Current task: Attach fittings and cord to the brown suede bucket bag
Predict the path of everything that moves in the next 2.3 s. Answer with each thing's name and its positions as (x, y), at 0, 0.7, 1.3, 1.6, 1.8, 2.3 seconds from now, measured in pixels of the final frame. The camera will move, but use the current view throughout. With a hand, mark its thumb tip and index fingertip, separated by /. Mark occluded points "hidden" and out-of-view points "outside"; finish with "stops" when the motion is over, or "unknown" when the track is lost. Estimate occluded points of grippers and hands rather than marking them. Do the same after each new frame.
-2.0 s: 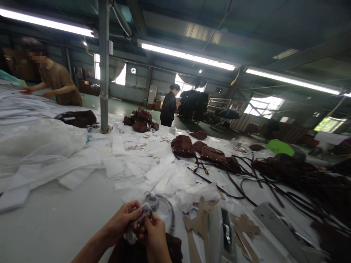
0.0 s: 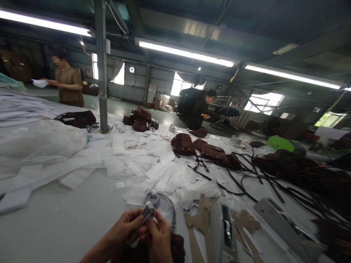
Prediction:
grey plastic-wrapped bag strap: (148, 210) (145, 201) (153, 209) stops
left hand: (146, 215)/(151, 218) (147, 197)/(150, 199) (153, 214)/(150, 221) (154, 215)/(155, 216) (154, 214)/(157, 208) (151, 216)/(154, 211)
right hand: (148, 216)/(148, 208) (159, 201)/(160, 194) (153, 213)/(150, 218) (156, 212)/(153, 215) stops

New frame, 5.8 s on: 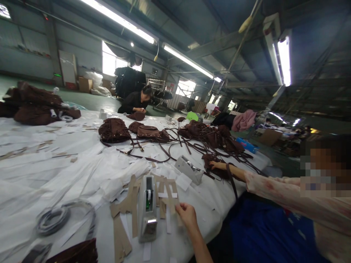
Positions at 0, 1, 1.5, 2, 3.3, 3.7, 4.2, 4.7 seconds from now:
grey plastic-wrapped bag strap: hidden hidden (33, 241) (8, 253) (6, 250) (20, 245) (26, 247) (27, 240)
tan cardboard strip: hidden hidden hidden (174, 187) (27, 253) (29, 252) (9, 254) (16, 246)

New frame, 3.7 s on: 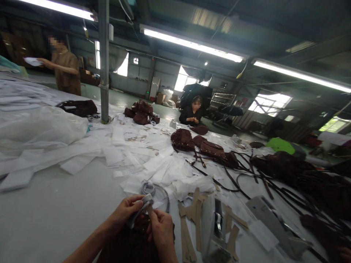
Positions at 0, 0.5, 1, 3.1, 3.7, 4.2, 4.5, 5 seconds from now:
grey plastic-wrapped bag strap: (146, 201) (149, 204) (149, 201) (148, 199) (125, 207) (132, 214) (132, 220) (133, 223)
tan cardboard strip: (149, 209) (143, 203) (145, 201) (147, 197) (130, 214) (129, 230) (129, 216) (135, 220)
left hand: (145, 201)/(148, 197) (147, 207)/(144, 200) (149, 205)/(150, 207) (149, 200)/(149, 209) (127, 203)/(131, 204) (133, 213)/(136, 217) (133, 219)/(134, 220) (137, 229)/(136, 235)
right hand: (150, 207)/(146, 219) (143, 212)/(139, 210) (149, 206)/(146, 208) (152, 201)/(150, 210) (141, 213)/(145, 207) (151, 233)/(156, 217) (136, 237)/(125, 234) (137, 224)/(134, 225)

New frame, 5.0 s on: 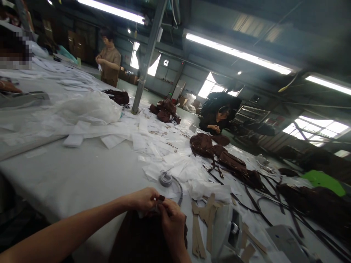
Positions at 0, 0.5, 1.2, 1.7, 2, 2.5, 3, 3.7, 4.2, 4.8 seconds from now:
grey plastic-wrapped bag strap: (159, 201) (157, 204) (161, 200) (166, 183) (162, 182) (163, 177) (164, 181) stops
tan cardboard strip: (161, 199) (162, 197) (166, 200) (170, 184) (167, 179) (164, 176) (165, 180) (162, 181) hidden hidden
left hand: (162, 206)/(160, 211) (163, 204)/(161, 209) (159, 203)/(164, 197) (167, 183)/(169, 186) (164, 180)/(166, 181) (163, 174)/(164, 176) (165, 177)/(163, 184) (164, 179)/(164, 182) (165, 175)/(165, 183) (163, 177)/(161, 188)
right hand: (162, 204)/(159, 203) (162, 201)/(165, 188) (168, 202)/(172, 194) (171, 183)/(174, 179) (167, 182)/(169, 178) (196, 188)/(197, 190) (166, 187)/(165, 181) (164, 186)/(162, 181) (168, 181)/(165, 181) (197, 210)/(195, 206)

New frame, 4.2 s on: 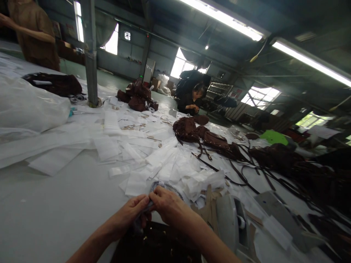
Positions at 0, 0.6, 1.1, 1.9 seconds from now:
tan cardboard strip: hidden (198, 218) (166, 208) (155, 200)
left hand: (151, 197)/(153, 208) (149, 200)/(148, 216) (147, 196)/(149, 210) (152, 207)/(148, 210)
right hand: (157, 203)/(152, 204) (201, 222)/(197, 217) (172, 210)/(168, 220) (158, 205)/(157, 216)

